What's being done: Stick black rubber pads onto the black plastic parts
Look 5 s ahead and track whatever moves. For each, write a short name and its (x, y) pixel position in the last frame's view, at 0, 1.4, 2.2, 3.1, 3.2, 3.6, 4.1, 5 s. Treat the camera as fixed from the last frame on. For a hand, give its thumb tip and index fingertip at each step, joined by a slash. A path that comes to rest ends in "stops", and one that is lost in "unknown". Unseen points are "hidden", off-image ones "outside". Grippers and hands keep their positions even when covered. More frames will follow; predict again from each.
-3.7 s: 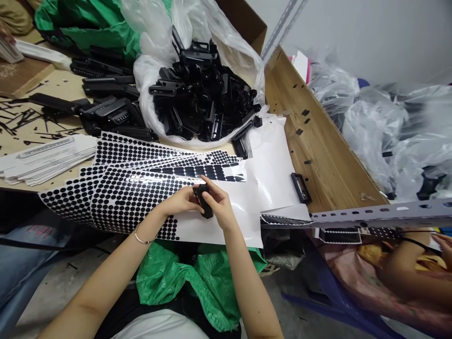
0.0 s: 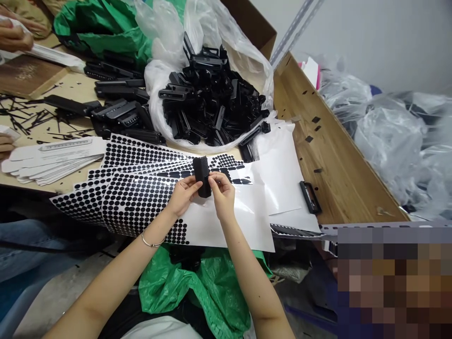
black plastic part: (202, 176) (209, 182) (208, 183) (209, 184) (209, 183) (206, 181) (207, 181) (201, 180)
rectangular black rubber pad: hidden hidden hidden (239, 180) (239, 181) (241, 179) (227, 181) (212, 191)
left hand: (203, 182)/(202, 178) (210, 187)/(208, 185) (209, 189)/(207, 185) (211, 188)/(207, 186) (210, 188)/(207, 186) (209, 185)/(205, 181) (211, 190)/(204, 178) (207, 187)/(199, 177)
right hand: (210, 177)/(209, 179) (228, 183)/(232, 171) (246, 182)/(244, 179) (245, 181)/(247, 181) (246, 179)/(246, 180) (252, 178)/(250, 182) (232, 185)/(231, 189) (217, 192)/(217, 196)

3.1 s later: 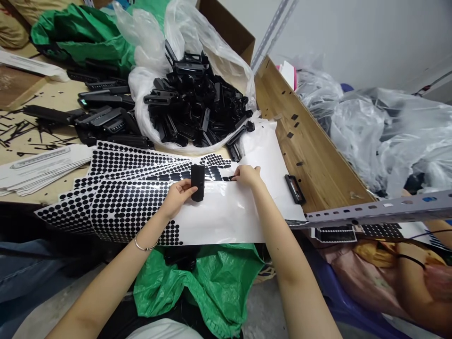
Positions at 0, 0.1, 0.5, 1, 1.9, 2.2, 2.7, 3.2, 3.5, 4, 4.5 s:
rectangular black rubber pad: (228, 178) (228, 178) (228, 176) (215, 179) (200, 189) (200, 190) (201, 191) (200, 193) hidden hidden hidden
left hand: (199, 187)/(196, 185) (198, 186)/(196, 185) (197, 184)/(194, 180) (199, 188)/(192, 178) (195, 186)/(188, 178) stops
right hand: (233, 178)/(235, 178) (234, 176)/(235, 177) (238, 174)/(236, 178) (219, 182)/(219, 186) (205, 190)/(206, 194) (205, 190)/(205, 194) (204, 192)/(206, 196) (205, 193)/(206, 197) (200, 198)/(204, 193) (200, 193)/(200, 183) (199, 193)/(199, 185)

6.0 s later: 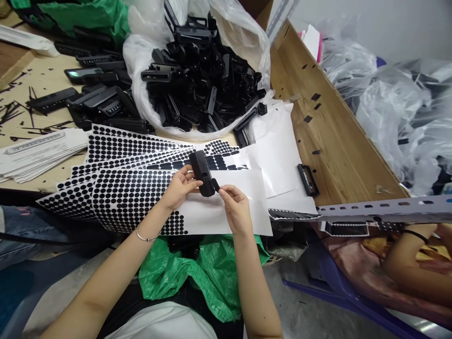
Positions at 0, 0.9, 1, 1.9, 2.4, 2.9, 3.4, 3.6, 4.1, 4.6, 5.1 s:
black plastic part: (203, 173) (203, 175) (203, 175) (202, 174) (201, 173) (200, 176) (194, 172) (193, 170) (195, 170) (199, 175) (203, 174)
right hand: (220, 188)/(222, 187) (214, 189)/(214, 192) (213, 188)/(213, 191) (213, 186)/(211, 189) (211, 186)/(210, 189) (212, 186)/(211, 190) (207, 190)/(206, 184) (208, 194)/(204, 182) (204, 213)/(196, 198) (209, 190)/(205, 180) (207, 186)/(208, 181)

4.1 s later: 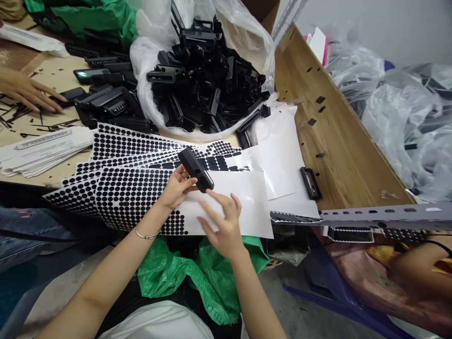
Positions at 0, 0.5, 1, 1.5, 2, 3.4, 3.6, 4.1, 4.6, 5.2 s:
black plastic part: (196, 169) (200, 174) (204, 174) (204, 175) (229, 179) hidden hidden hidden hidden hidden
left hand: (198, 177)/(192, 167) (201, 183)/(198, 170) (207, 182)/(199, 172) (209, 184)/(198, 171) (204, 181)/(202, 167) (207, 183)/(203, 180) stops
right hand: (204, 213)/(197, 197) (209, 190)/(206, 180) (208, 186)/(208, 182) (205, 187)/(209, 185) (221, 193)/(222, 192) (211, 265)/(211, 262) (198, 259)/(199, 253) (195, 253)/(194, 254) (205, 247)/(203, 265) (202, 269)/(203, 266)

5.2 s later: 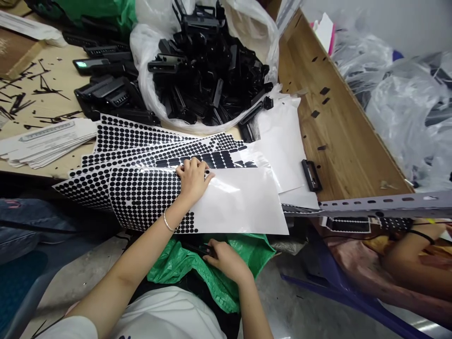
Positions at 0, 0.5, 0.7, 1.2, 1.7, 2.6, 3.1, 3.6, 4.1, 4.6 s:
black plastic part: hidden (231, 229) (229, 222) (218, 222) (213, 223) (207, 224) (209, 222) (195, 235) (192, 232) hidden
half-used white sheet of round black pads: (196, 200) (196, 200) (196, 200) (196, 200) (196, 200) (196, 200) (196, 200) (194, 186) (199, 164) (192, 167)
left hand: (212, 173)/(207, 171) (216, 172)/(221, 177) (222, 200)/(228, 193) (220, 234)/(220, 216) (218, 235)/(217, 214) (215, 236)/(206, 216) (207, 220)/(206, 209) (192, 215)/(197, 179) (196, 122)/(196, 119) (196, 124)/(196, 125)
right hand: (205, 257)/(207, 254) (235, 248)/(233, 245) (227, 241)/(226, 238) (227, 238)/(213, 233) (220, 242)/(212, 240) (211, 242)/(207, 240) (206, 241)/(206, 236) (207, 246)/(207, 242) (209, 243)/(200, 225) (205, 254)/(201, 234)

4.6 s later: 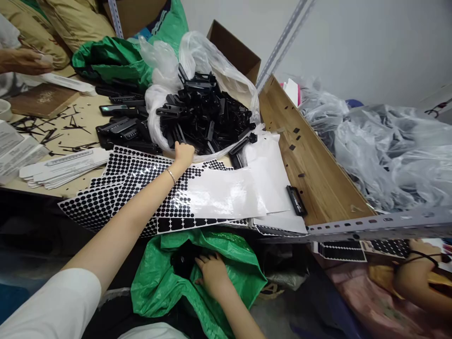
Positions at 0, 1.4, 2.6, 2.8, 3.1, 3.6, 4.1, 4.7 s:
black plastic part: (179, 137) (192, 185) (193, 189) (194, 189) (197, 191) (194, 181) (204, 176) (202, 184)
left hand: (192, 154)/(192, 155) (195, 194)/(194, 192) (200, 201)/(197, 199) (200, 200)/(197, 199) (201, 203)/(195, 205) (197, 191)/(194, 191) (206, 186)/(201, 188) (204, 194)/(200, 198)
right hand: (195, 283)/(192, 261) (205, 191)/(204, 193) (199, 189)/(199, 194) (198, 191)/(200, 196) (196, 192)/(203, 183) (223, 213)/(221, 206) (214, 234)/(211, 218) (226, 211)/(232, 203)

